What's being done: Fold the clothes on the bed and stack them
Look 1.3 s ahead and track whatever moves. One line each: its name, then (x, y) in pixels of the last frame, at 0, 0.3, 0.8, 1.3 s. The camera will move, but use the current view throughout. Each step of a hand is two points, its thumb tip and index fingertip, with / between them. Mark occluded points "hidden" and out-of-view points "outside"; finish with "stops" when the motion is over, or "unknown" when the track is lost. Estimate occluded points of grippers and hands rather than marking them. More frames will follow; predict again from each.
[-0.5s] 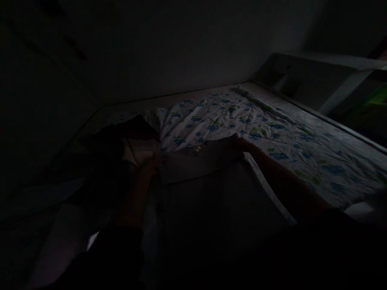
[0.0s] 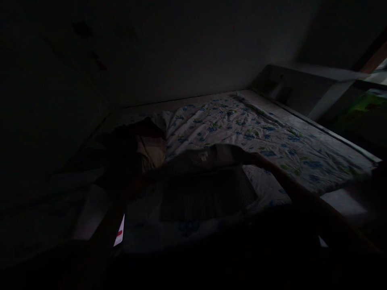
right hand: (243, 162)/(243, 158) (250, 177)/(249, 176) (247, 175)/(249, 171) (242, 170)/(245, 169)

